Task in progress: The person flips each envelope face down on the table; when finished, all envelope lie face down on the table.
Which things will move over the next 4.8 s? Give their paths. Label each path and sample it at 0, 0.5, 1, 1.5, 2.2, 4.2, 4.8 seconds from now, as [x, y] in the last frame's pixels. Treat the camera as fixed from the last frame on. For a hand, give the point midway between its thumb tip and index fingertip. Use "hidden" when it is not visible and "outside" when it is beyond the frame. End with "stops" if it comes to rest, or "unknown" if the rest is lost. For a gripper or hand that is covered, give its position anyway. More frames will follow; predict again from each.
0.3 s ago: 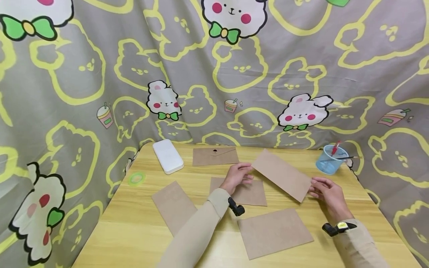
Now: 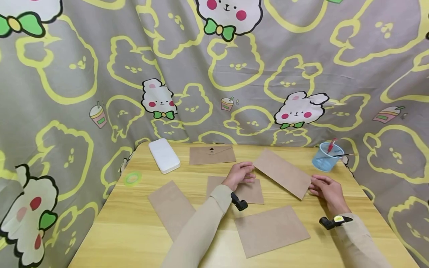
left hand: [254, 166] [254, 168] [236, 161] [215, 157] [200, 154] [194, 160] [194, 164]
right hand: [313, 178] [313, 180] [307, 168] [283, 154] [251, 153] [239, 160] [242, 162]

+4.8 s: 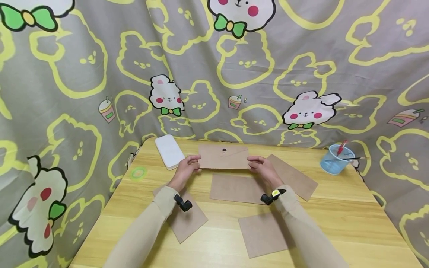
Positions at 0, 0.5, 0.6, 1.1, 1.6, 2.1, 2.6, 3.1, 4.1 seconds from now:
brown paper envelope with dark seal: [224, 157] [226, 166] [226, 170] [227, 179] [228, 183] [228, 184] [227, 175] [226, 178] [227, 179]
left hand: [200, 161] [199, 168] [198, 170] [198, 177] [197, 182] [194, 182] [194, 176] [194, 175] [197, 178]
right hand: [248, 162] [252, 167] [253, 168] [254, 177] [257, 182] stops

